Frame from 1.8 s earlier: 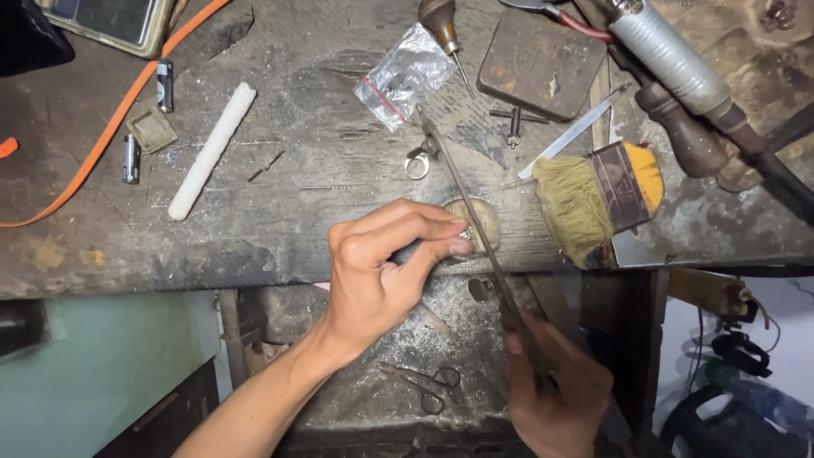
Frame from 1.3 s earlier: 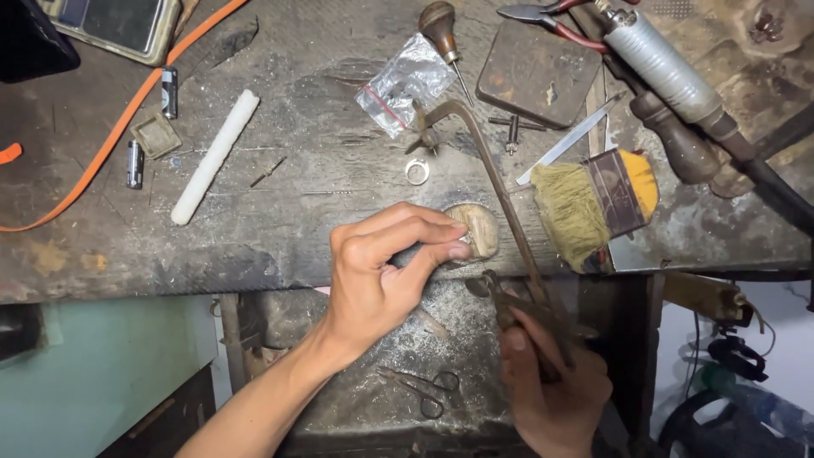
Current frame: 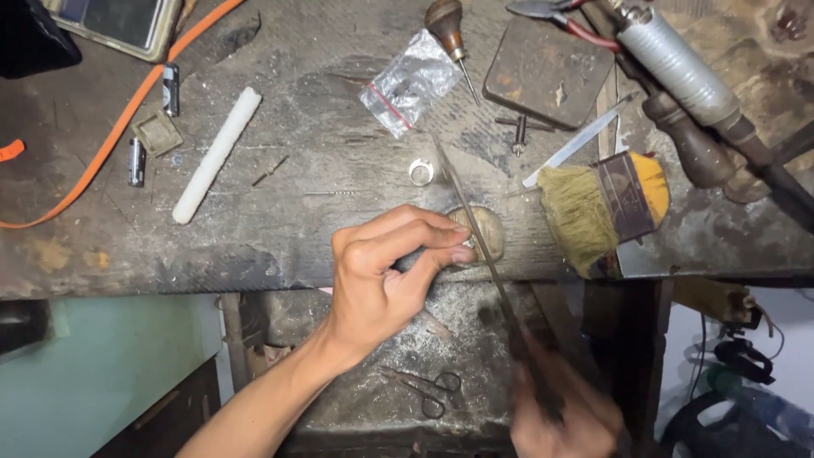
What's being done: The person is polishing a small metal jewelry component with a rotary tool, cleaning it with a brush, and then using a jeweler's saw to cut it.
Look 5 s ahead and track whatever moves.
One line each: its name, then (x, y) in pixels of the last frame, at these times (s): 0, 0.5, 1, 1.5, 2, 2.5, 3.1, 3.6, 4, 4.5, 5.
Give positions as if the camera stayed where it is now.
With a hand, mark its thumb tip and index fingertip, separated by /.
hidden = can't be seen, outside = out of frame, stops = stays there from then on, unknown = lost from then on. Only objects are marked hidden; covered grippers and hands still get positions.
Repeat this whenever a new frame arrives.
jeweler's saw: (500, 288) (498, 274) (547, 309) (605, 268) (557, 272) (579, 274) (494, 272) (499, 268) (532, 280) (520, 279) (556, 301)
left hand: (458, 239)/(463, 242) (461, 242)/(466, 242) (463, 242)/(465, 244) (468, 237)/(470, 228) (463, 253)/(470, 244) (464, 263)/(466, 251) (467, 254)/(466, 244) (456, 247)/(461, 248) stops
right hand: (525, 358)/(525, 349) (512, 357)/(523, 360) (545, 379)/(545, 351) (539, 383)/(561, 328) (531, 365)/(542, 329) (548, 356)/(542, 325) (504, 357)/(502, 360) (515, 345)/(518, 333) (527, 365)/(518, 340) (522, 361)/(515, 346) (527, 395)/(524, 364)

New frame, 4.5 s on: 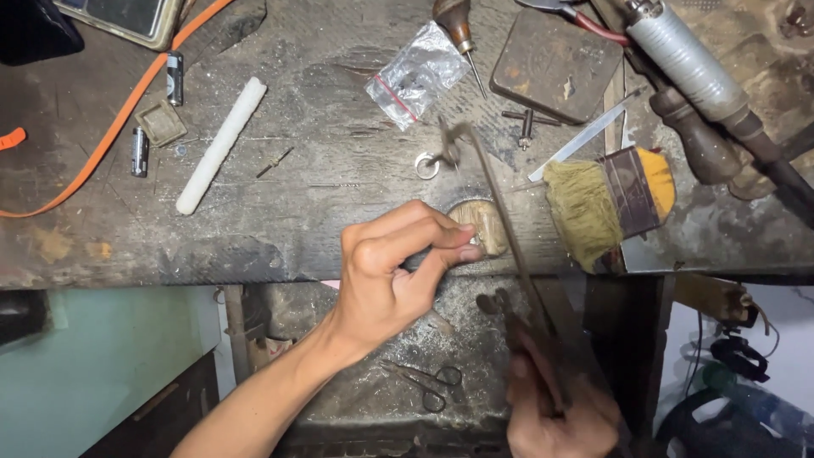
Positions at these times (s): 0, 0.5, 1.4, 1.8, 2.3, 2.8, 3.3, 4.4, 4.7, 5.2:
jeweler's saw: (524, 274) (559, 296) (563, 288) (566, 301) (562, 275) (570, 288) (569, 285) (569, 268) (569, 277) (565, 295)
right hand: (525, 354)/(518, 340) (529, 388)/(527, 359) (526, 372)/(520, 348) (533, 392)/(527, 371) (520, 366)/(517, 341) (528, 378)/(525, 350) (526, 383)/(519, 340) (522, 365)/(522, 327) (524, 374)/(520, 334) (513, 397)/(511, 357)

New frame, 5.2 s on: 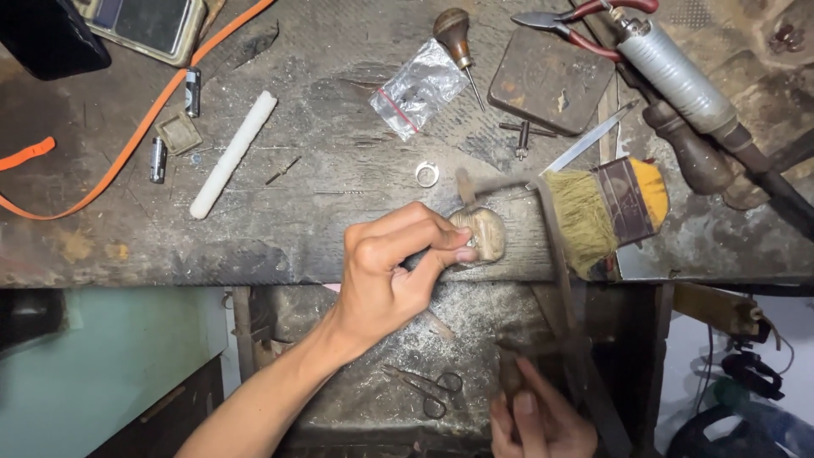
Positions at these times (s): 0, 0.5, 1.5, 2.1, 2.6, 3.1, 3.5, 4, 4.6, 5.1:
jeweler's saw: (567, 303) (567, 277) (561, 295) (560, 285) (565, 275) (566, 287) (558, 290) (567, 274) (564, 276) (558, 287)
right hand: (515, 404)/(514, 364) (526, 379)/(524, 335) (524, 396)/(515, 348) (525, 395)/(520, 346) (532, 373)/(525, 330) (532, 386)/(522, 341) (520, 397)/(512, 348) (533, 375)/(526, 332) (532, 379)/(524, 335) (519, 393)/(515, 345)

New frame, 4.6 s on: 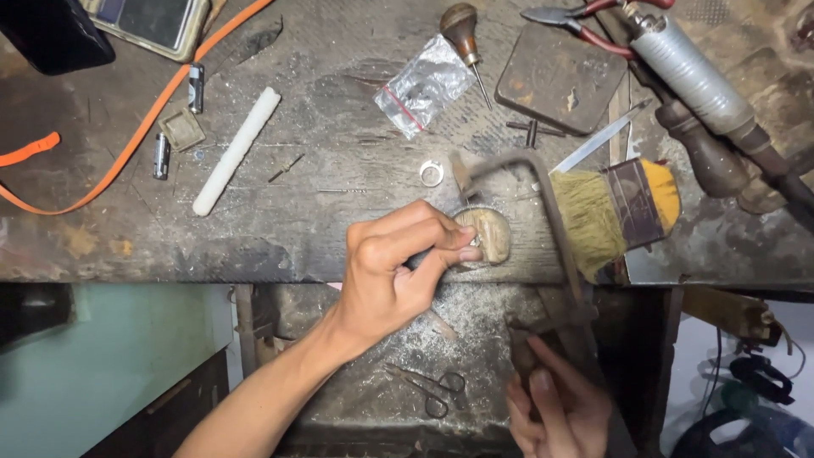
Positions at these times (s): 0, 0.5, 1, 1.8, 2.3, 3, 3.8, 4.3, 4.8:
jeweler's saw: (571, 277) (564, 289) (575, 295) (571, 270) (567, 292) (573, 280) (577, 273) (578, 279) (572, 286)
right hand: (537, 381)/(529, 336) (523, 395)/(520, 346) (547, 405)/(530, 354) (532, 379)/(528, 330) (527, 401)/(522, 352) (538, 387)/(531, 339) (543, 378)/(540, 339) (543, 382)/(540, 342) (535, 394)/(530, 348)

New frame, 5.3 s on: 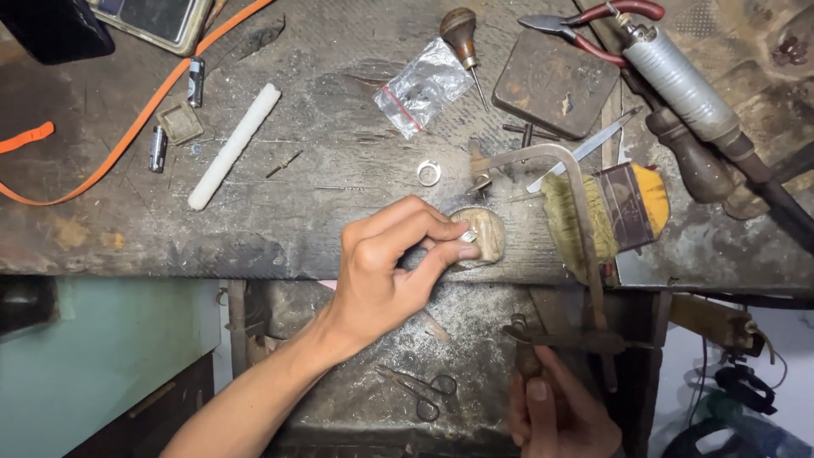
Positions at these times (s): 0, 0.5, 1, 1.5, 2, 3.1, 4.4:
jeweler's saw: (595, 282) (568, 280) (585, 270) (479, 282) (454, 288) (535, 284) (569, 307)
left hand: (473, 247)/(461, 239) (471, 246)/(470, 225) (463, 227)/(466, 217) (463, 236)/(461, 235) (450, 234)/(463, 240) (465, 234)/(463, 236) (471, 240)/(465, 238)
right hand: (534, 376)/(539, 348) (528, 371)/(529, 344) (538, 364)/(540, 342) (526, 355)/(515, 352) (502, 343)/(503, 322) (519, 375)/(510, 355) (511, 412)/(512, 376)

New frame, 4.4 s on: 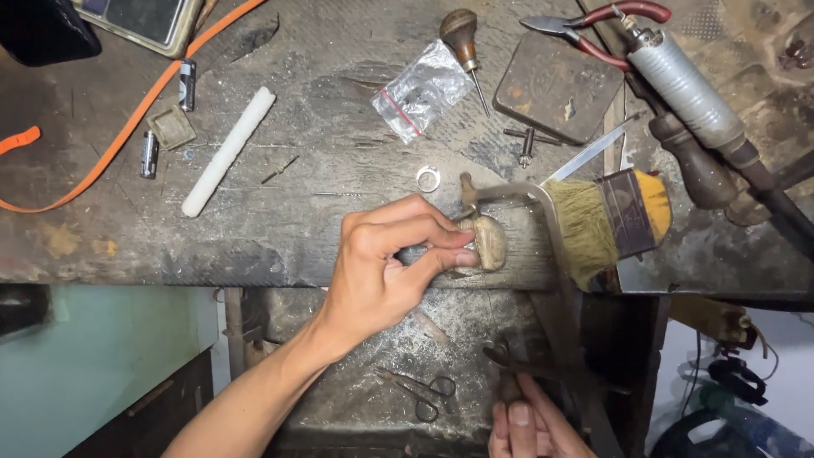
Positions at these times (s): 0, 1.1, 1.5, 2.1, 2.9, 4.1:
jeweler's saw: (568, 310) (568, 308) (568, 293) (561, 296) (556, 294) (552, 306)
right hand: (510, 416)/(511, 380) (521, 415)/(511, 376) (518, 394)/(514, 365) (517, 402)/(511, 360) (516, 401)/(508, 363) (518, 413)/(512, 370)

